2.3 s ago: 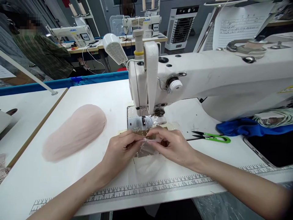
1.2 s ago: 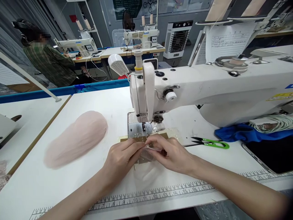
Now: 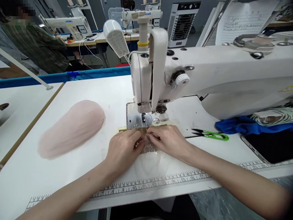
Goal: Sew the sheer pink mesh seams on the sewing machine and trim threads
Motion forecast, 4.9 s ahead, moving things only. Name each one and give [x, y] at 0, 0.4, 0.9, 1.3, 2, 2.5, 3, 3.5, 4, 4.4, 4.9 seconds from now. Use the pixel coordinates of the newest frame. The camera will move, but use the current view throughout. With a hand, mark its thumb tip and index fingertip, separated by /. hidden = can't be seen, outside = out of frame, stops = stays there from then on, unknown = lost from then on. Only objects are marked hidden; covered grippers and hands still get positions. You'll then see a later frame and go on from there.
single sheer pink mesh piece: [149, 149] [152, 147] [152, 142] [150, 141] [150, 140] [149, 137] [151, 139] [150, 129] [150, 127] [149, 131] [148, 129]
left hand: [142, 141]/[143, 140] [140, 144]/[150, 139] [145, 136]/[149, 131] [144, 135]/[148, 128] [144, 134]/[147, 126] [143, 133]/[146, 123] [142, 138]/[147, 135] [142, 126]/[144, 125] [145, 125]/[146, 133] [143, 139]/[150, 133] [143, 137]/[148, 133]
right hand: [151, 134]/[149, 138] [151, 128]/[150, 132] [150, 129]/[147, 123] [151, 127]/[149, 124] [152, 127]/[149, 122] [153, 125]/[149, 121] [158, 133]/[157, 138] [160, 124]/[152, 124] [156, 123]/[151, 124] [157, 132]/[153, 138] [157, 131]/[151, 135]

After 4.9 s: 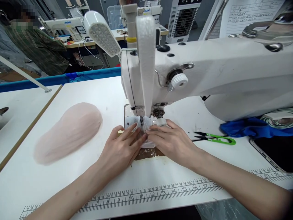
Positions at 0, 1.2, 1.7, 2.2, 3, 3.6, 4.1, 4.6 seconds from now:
single sheer pink mesh piece: [146, 133] [144, 129] [143, 127] [143, 126] [143, 128] [143, 132] [144, 130] [143, 128]
left hand: [140, 141]/[146, 137] [137, 137]/[143, 131] [136, 134]/[143, 129] [136, 132]/[142, 127] [136, 134]/[136, 128] [135, 134]/[137, 125] [141, 136]/[144, 128] [147, 141]/[145, 126]
right hand: [155, 135]/[149, 139] [148, 136]/[145, 130] [149, 133]/[145, 129] [148, 131]/[145, 127] [152, 128]/[155, 128] [160, 131]/[150, 132] [156, 139]/[146, 142] [156, 134]/[148, 131]

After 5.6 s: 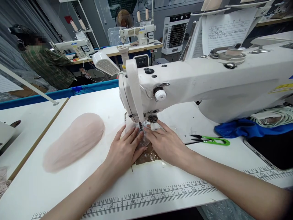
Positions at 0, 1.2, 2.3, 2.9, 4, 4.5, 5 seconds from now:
single sheer pink mesh piece: [142, 133] [141, 133] [142, 133] [141, 132] [140, 130] [138, 130] [136, 127]
left hand: [145, 146]/[143, 132] [140, 145]/[141, 136] [137, 146]/[144, 138] [139, 145]/[144, 137] [138, 146]/[144, 140] [141, 149]/[143, 140] [140, 145]/[141, 135]
right hand: [154, 139]/[147, 135] [149, 135]/[145, 137] [151, 139]/[145, 143] [152, 139]/[145, 142] [148, 139]/[144, 137] [153, 140]/[145, 141] [152, 136]/[144, 135]

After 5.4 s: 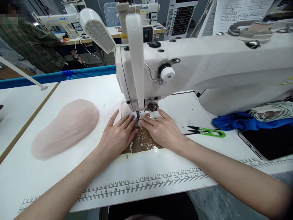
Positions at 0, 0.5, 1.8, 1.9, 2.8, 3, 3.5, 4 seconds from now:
single sheer pink mesh piece: [133, 115] [129, 113] [129, 152] [119, 158] [79, 117] [79, 119] hidden hidden
stack of pink mesh pieces: [67, 128] [67, 128] [67, 128] [67, 128] [67, 128] [67, 128] [70, 128] [42, 176]
left hand: [137, 129]/[138, 119] [129, 122]/[132, 116] [121, 143]/[122, 142] [111, 154]/[113, 152] [73, 101]/[75, 101] [65, 107]/[66, 104] outside/[8, 147] [47, 219]/outside
right hand: [149, 124]/[141, 123] [154, 124]/[143, 122] [139, 142]/[139, 142] [133, 148]/[133, 148] [90, 109]/[91, 103] [89, 110]/[90, 104] [61, 96]/[65, 100] [19, 149]/[28, 151]

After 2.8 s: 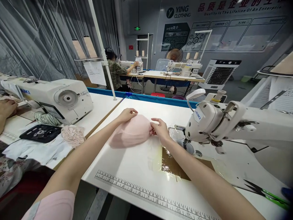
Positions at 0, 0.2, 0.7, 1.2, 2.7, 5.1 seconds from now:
stack of pink mesh pieces: [130, 133] [130, 133] [131, 132] [111, 159] hidden outside
green thread snips: [270, 196] [270, 196] [270, 196] [270, 196] [270, 196] outside
left hand: [138, 114]/[136, 114] [131, 116]/[130, 114] [108, 136]/[114, 130] [100, 199]/[104, 202] unknown
right hand: [151, 124]/[152, 120] [150, 125]/[149, 121] [139, 110]/[136, 112] [117, 134]/[114, 136] outside outside

